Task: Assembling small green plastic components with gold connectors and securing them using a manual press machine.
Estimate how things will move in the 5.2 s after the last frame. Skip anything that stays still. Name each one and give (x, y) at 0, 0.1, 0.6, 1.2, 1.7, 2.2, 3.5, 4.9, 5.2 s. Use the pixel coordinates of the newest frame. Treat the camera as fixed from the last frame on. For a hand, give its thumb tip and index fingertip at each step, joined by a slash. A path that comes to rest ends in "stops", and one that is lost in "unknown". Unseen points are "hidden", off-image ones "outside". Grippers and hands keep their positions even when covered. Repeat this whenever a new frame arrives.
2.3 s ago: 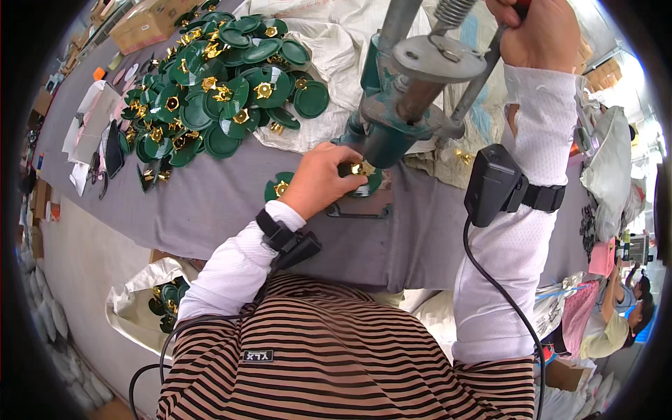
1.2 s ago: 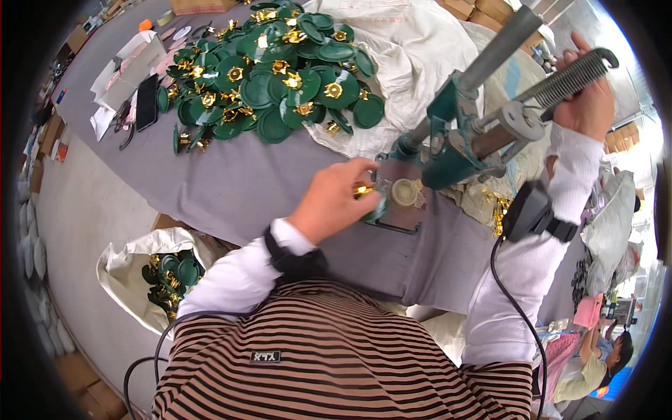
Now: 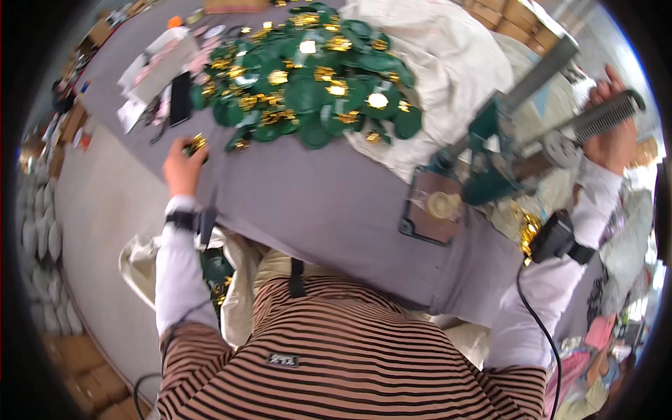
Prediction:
metal press lever with red grip: (567, 128) (566, 127) (558, 148) (535, 236) (558, 128) (557, 119) (553, 225) (558, 118) (563, 139)
green disc with gold connector: (196, 148) (229, 159) (441, 204) (438, 207) (359, 211) (352, 212) (352, 212) hidden hidden
green disc with gold connector: (239, 140) (239, 140) (239, 140) (239, 140) (239, 140) (230, 142) (439, 205) hidden hidden
green disc with gold connector: (341, 118) (341, 118) (341, 118) (341, 118) (341, 118) (341, 118) (341, 118) (334, 91) (378, 135)
left hand: (207, 151)/(197, 141) (239, 165)/(229, 151) (434, 209)/(432, 192) (432, 212)/(432, 190) (361, 217)/(360, 197) (231, 150)/(231, 135) (438, 211)/(435, 188) (337, 98)/(329, 79) (376, 145)/(372, 117)
right hand: (610, 84)/(598, 63) (612, 79)/(601, 61) (611, 74)/(602, 57) (523, 317)/(519, 321) (609, 78)/(593, 56) (609, 76)/(593, 54) (583, 298)/(568, 301) (610, 75)/(592, 54) (609, 71)/(598, 58)

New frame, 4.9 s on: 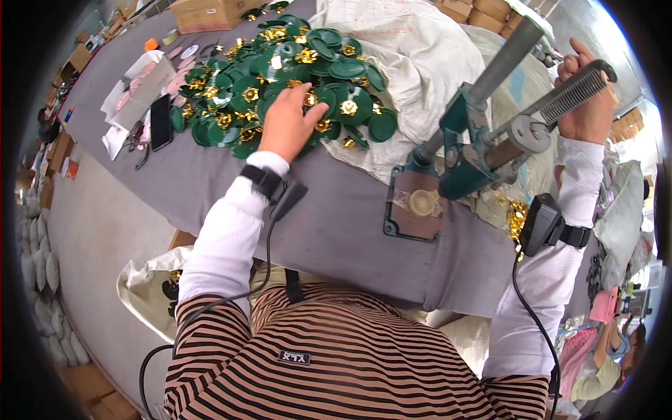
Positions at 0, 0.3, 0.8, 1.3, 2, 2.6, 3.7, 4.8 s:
metal press lever with red grip: (536, 107) (542, 127) (552, 174) (544, 203) (543, 120) (534, 128) (543, 131) (539, 123)
green disc with gold connector: (314, 102) (358, 141) (426, 201) (429, 203) (363, 201) (363, 201) (363, 201) hidden
green disc with gold connector: (351, 106) (351, 106) (351, 106) (351, 106) (355, 107) (423, 207) (419, 207) hidden
left hand: (317, 108)/(308, 91) (358, 151)/(351, 124) (421, 207)/(423, 172) (423, 208)/(421, 173) (361, 124)/(361, 104) (408, 202)/(422, 172) (418, 208)/(415, 173) (322, 135)/(319, 117)
right hand: (586, 57)/(566, 39) (584, 54)/(571, 42) (627, 160)/(616, 150) (599, 256)/(589, 257) (582, 54)/(575, 52) (574, 47)/(563, 34) (586, 56)/(579, 48) (583, 52)/(570, 41)

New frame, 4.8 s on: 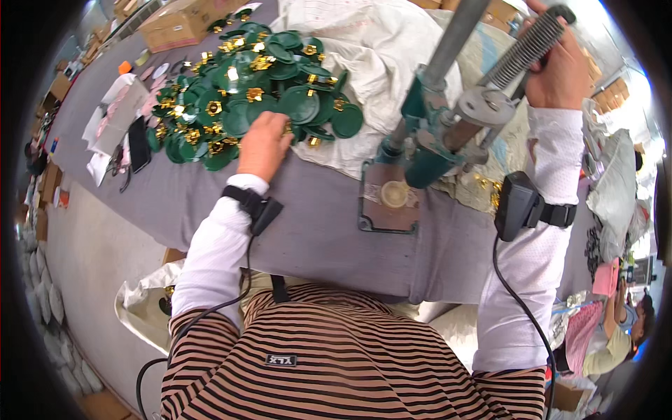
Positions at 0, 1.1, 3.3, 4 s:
metal press lever with red grip: (514, 100) (498, 216) (482, 218) (524, 103)
green disc with gold connector: (284, 129) (407, 199) (324, 198) (324, 215)
green disc with gold connector: (316, 135) (316, 135) (406, 201) (327, 197)
left hand: (293, 136)/(287, 119) (394, 208)/(396, 158) (403, 206)/(400, 177) (333, 203)/(328, 184)
right hand: (555, 18)/(540, 9) (492, 308)/(485, 315) (462, 303)/(455, 306) (562, 22)/(547, 13)

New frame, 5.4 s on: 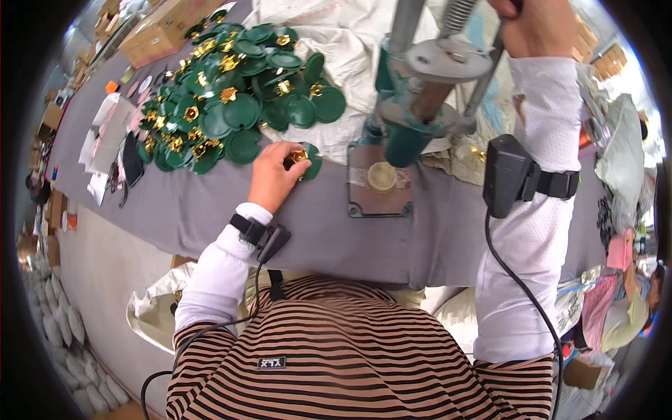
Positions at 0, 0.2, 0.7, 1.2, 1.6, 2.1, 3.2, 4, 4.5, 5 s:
metal press lever with red grip: (487, 71) (482, 76) (466, 89) (468, 182) (499, 59) (495, 55) (472, 79) (510, 152) (501, 64) (506, 55)
green disc with gold connector: (303, 161) (357, 168) (382, 175) (385, 179) (366, 181) (307, 196) (307, 196) (307, 196) (310, 214) (194, 285)
green disc with gold connector: (300, 111) (300, 111) (300, 111) (300, 111) (300, 111) (296, 109) (389, 182) (390, 181) (305, 197) (188, 274)
left hand: (311, 168)/(301, 147) (360, 179)/(353, 147) (378, 181)/(371, 152) (386, 188)/(377, 157) (367, 186)/(362, 145) (322, 121)/(296, 110) (386, 186)/(377, 168) (392, 184)/(380, 151) (308, 200)/(303, 187) (197, 269)/(191, 261)
right hand: outside outside outside (460, 288)/(455, 288) outside outside outside (603, 188)/(571, 192) outside outside

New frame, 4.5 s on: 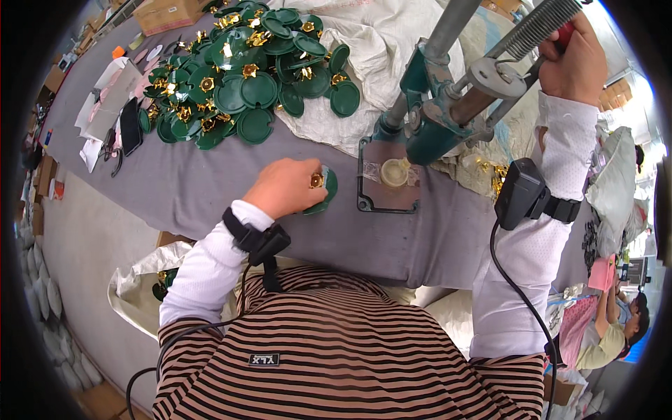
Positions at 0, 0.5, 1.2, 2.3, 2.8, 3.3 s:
metal press lever with red grip: (522, 86) (535, 81) (526, 92) (517, 97) (524, 106) (533, 120)
green disc with gold connector: (318, 201) (186, 262) hidden hidden hidden hidden
green disc with gold connector: (320, 182) (182, 250) hidden hidden hidden hidden
green disc with gold connector: (291, 101) (291, 101) (291, 101) (320, 169) (388, 177) (402, 172)
left hand: (318, 187)/(314, 173) (191, 246)/(185, 236) (303, 144)/(310, 134) (316, 177)/(316, 154) (384, 185)/(384, 165) (395, 178)/(389, 158)
right hand: (566, 18)/(566, 20) (573, 9)/outside (575, 6)/(568, 2) (572, 8)/outside unknown

